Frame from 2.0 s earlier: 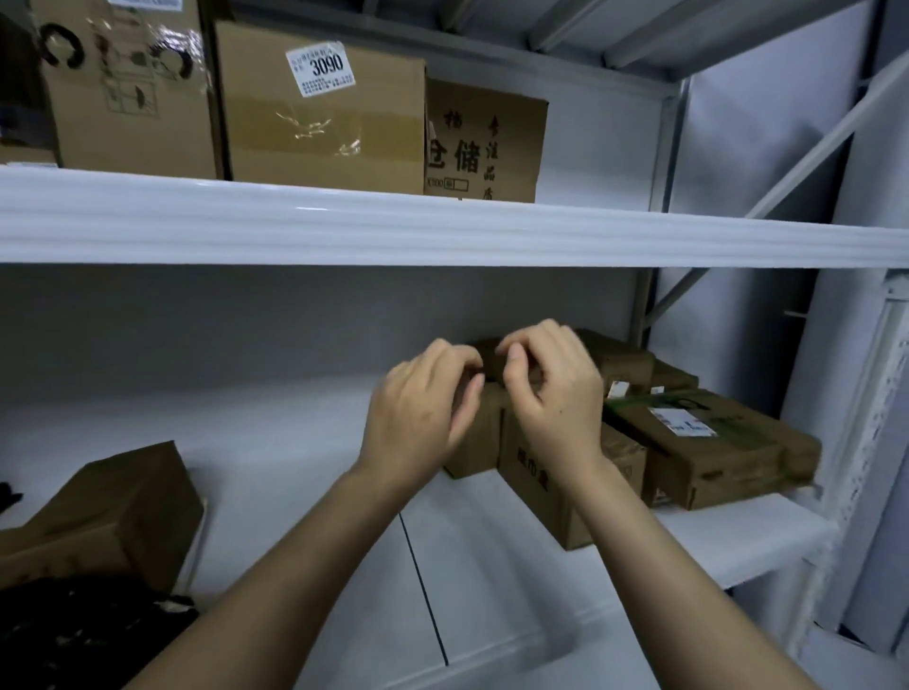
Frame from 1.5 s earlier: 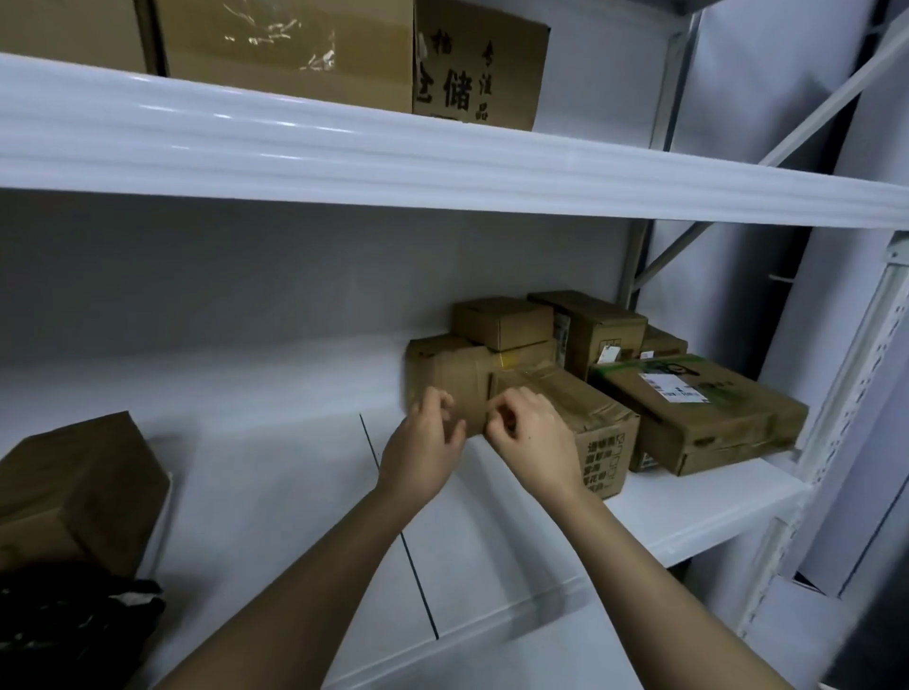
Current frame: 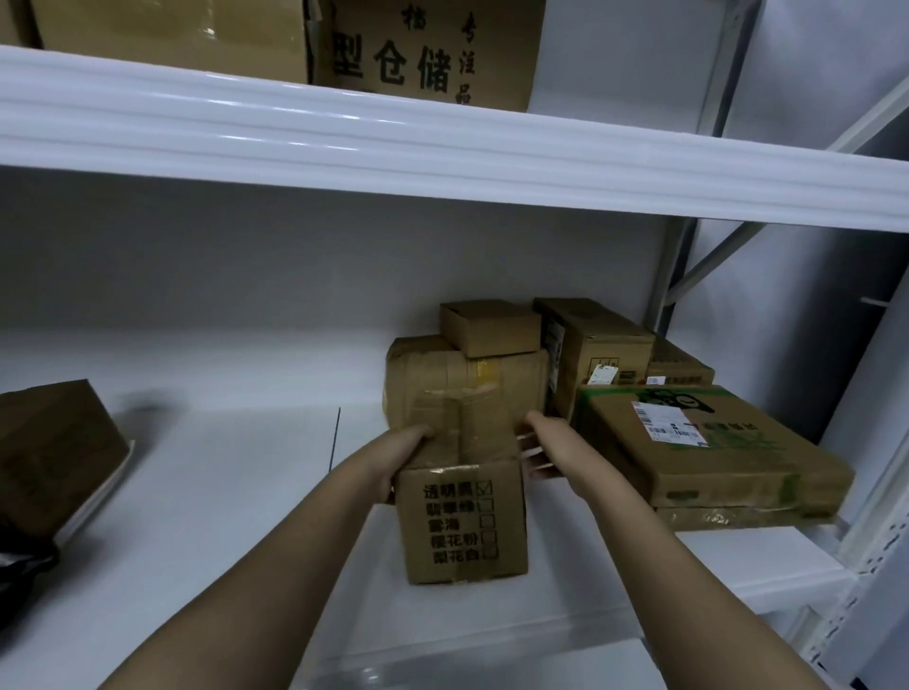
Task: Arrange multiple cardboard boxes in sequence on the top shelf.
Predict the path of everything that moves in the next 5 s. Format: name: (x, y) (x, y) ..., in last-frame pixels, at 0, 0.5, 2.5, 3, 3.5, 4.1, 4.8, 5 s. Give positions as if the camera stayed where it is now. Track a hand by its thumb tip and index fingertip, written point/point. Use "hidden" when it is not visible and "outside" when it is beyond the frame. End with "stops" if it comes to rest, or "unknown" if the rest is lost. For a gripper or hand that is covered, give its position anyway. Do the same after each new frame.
cardboard box with printed checkboxes: (462, 491) (287, 509) hidden hidden outside (423, 41) (398, 59) (398, 60)
left hand: (437, 430)/(442, 449) (290, 443)/(312, 472) unknown
right hand: (522, 416)/(507, 439) (369, 443)/(431, 418) unknown

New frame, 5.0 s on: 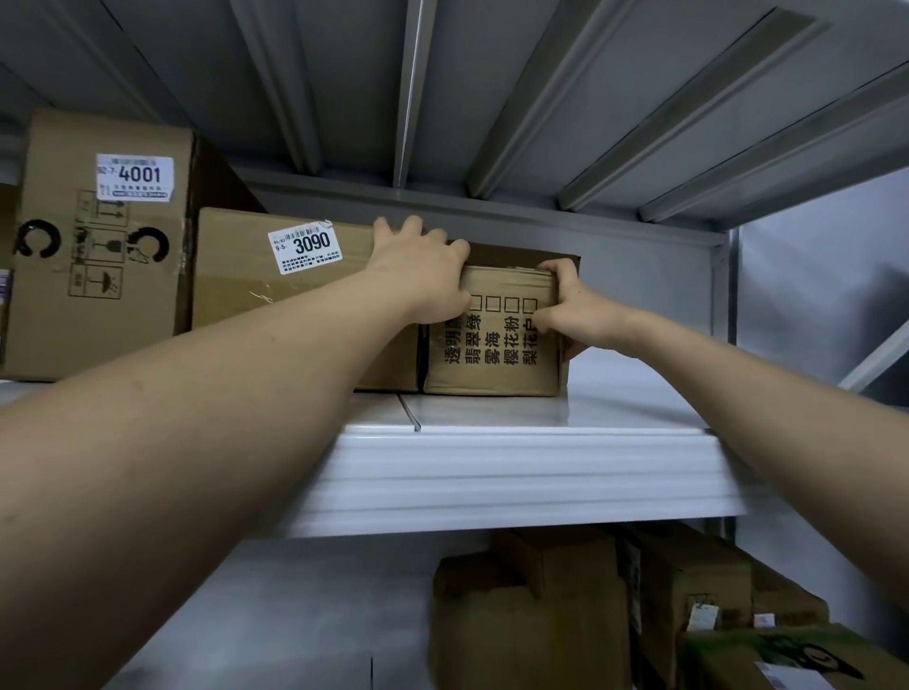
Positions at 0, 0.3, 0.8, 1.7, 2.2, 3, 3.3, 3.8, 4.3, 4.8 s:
small flat cardboard box labeled 6212: (554, 561) (554, 561) (554, 561) (554, 561) (554, 561) (554, 561) (554, 561) (555, 552) (556, 554) (524, 614)
left hand: (472, 286)/(462, 248) (468, 299)/(462, 249) (465, 277)/(478, 221) (723, 353)/(688, 344) outside outside (522, 624)/(511, 630) (544, 549)/(544, 555) (520, 534)/(513, 542) (483, 564)/(486, 601)
right hand: (533, 322)/(536, 273) (533, 330)/(542, 257) (546, 308)/(563, 248) (815, 352)/(763, 348) outside outside (586, 624)/(597, 607) (587, 519)/(617, 565) (584, 531)/(618, 567) (582, 576)/(564, 600)

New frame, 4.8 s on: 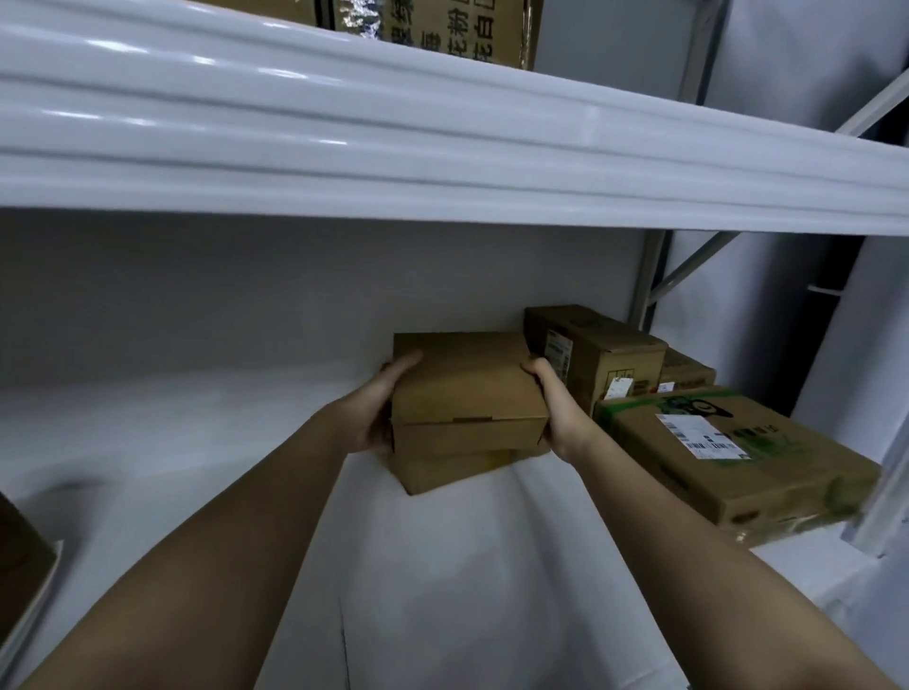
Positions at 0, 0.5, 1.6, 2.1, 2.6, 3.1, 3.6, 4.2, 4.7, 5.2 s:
small flat cardboard box labeled 6212: (467, 391) (513, 425) (238, 613) hidden hidden hidden hidden hidden outside outside
left hand: (426, 350)/(430, 386) (471, 467)/(491, 397) (178, 646)/(148, 472) outside unknown
right hand: (524, 357)/(505, 380) (593, 384)/(535, 401) (363, 475)/(336, 510) (115, 458)/(1, 509) unknown

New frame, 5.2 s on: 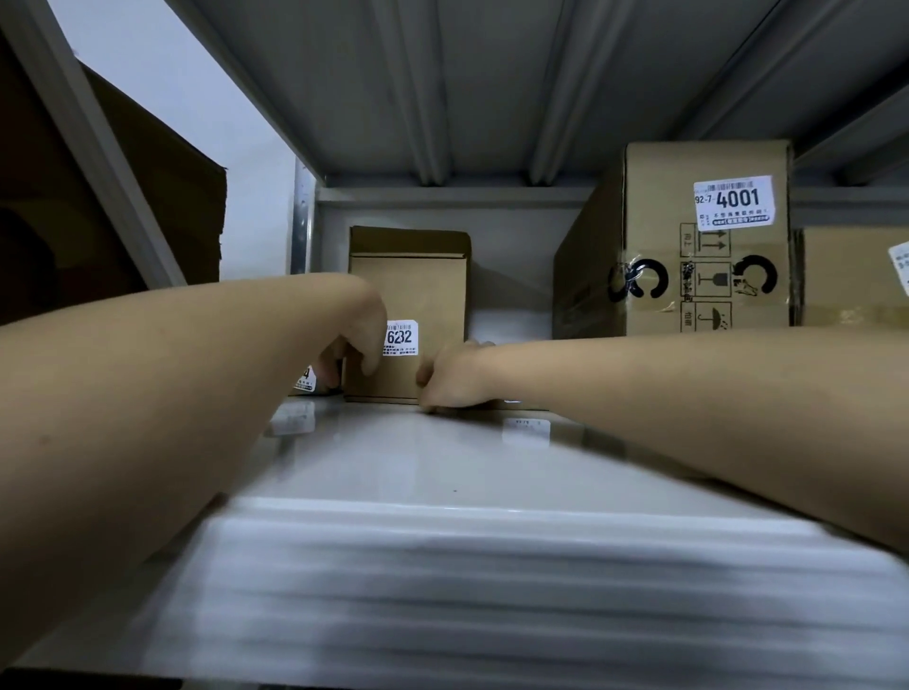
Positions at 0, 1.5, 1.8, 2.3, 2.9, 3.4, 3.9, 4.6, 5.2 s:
small flat cardboard box labeled 6212: (406, 327) (647, 358) (647, 358) (647, 358) hidden hidden hidden hidden hidden
left hand: (359, 371)/(349, 343) (696, 279)/(671, 319) outside unknown
right hand: (428, 389)/(430, 381) (751, 281)/(728, 306) outside outside outside outside outside outside outside

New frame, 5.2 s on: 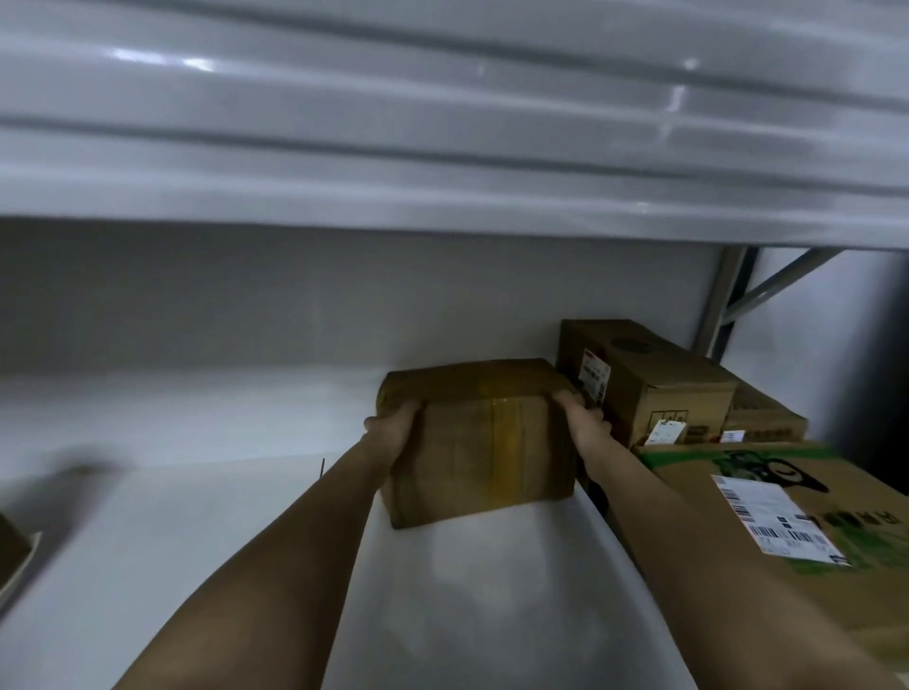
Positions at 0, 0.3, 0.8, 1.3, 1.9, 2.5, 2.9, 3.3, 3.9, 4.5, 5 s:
cardboard box with yellow tape stripe: (477, 442) (466, 450) (448, 457) (402, 494) (491, 574) outside hidden hidden hidden hidden outside
left hand: (417, 398)/(382, 421) (387, 399)/(354, 431) (361, 399)/(313, 406) (252, 447)/(245, 443) (258, 521)/(237, 450) unknown
right hand: (558, 385)/(594, 406) (550, 390)/(581, 401) (540, 405)/(579, 408) (534, 449)/(577, 429) (772, 630)/(760, 582) unknown

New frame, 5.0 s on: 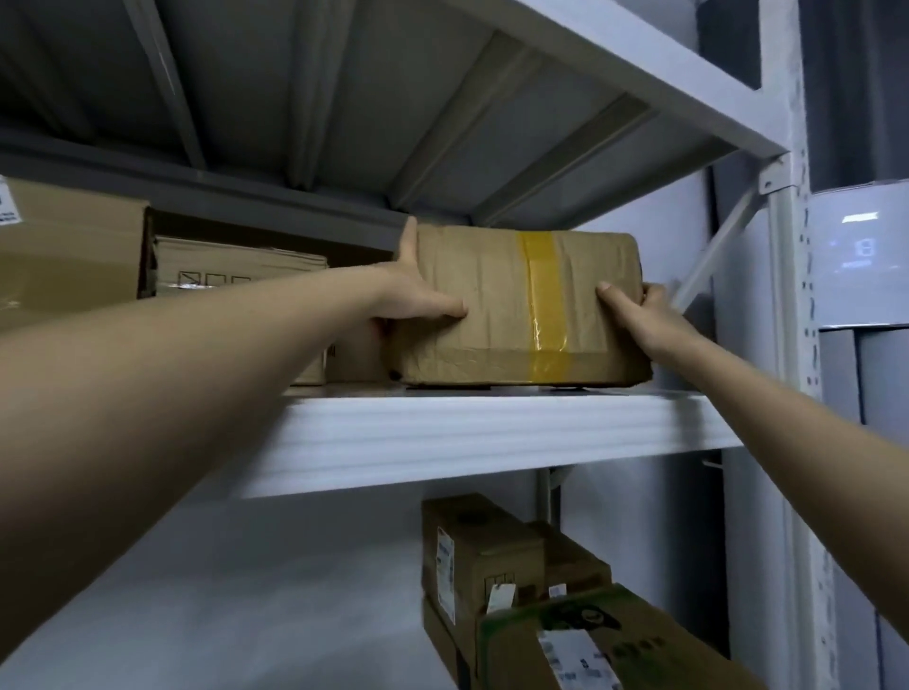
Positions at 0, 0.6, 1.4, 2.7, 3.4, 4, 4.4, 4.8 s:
cardboard box with yellow tape stripe: (520, 306) (523, 324) (498, 329) stops
left hand: (466, 307)/(404, 217) (478, 330)/(453, 252) (439, 345)/(449, 286) (444, 367)/(430, 365) (483, 333)/(461, 334) (518, 353)/(501, 344) (513, 562)/(522, 530) (515, 658)/(502, 615)
right hand: (600, 278)/(629, 286) (559, 293)/(590, 292) (537, 352)/(564, 319) (514, 373)/(514, 358) (536, 332)/(542, 343) (549, 347)/(550, 351) (592, 499)/(581, 484) (596, 620)/(585, 608)

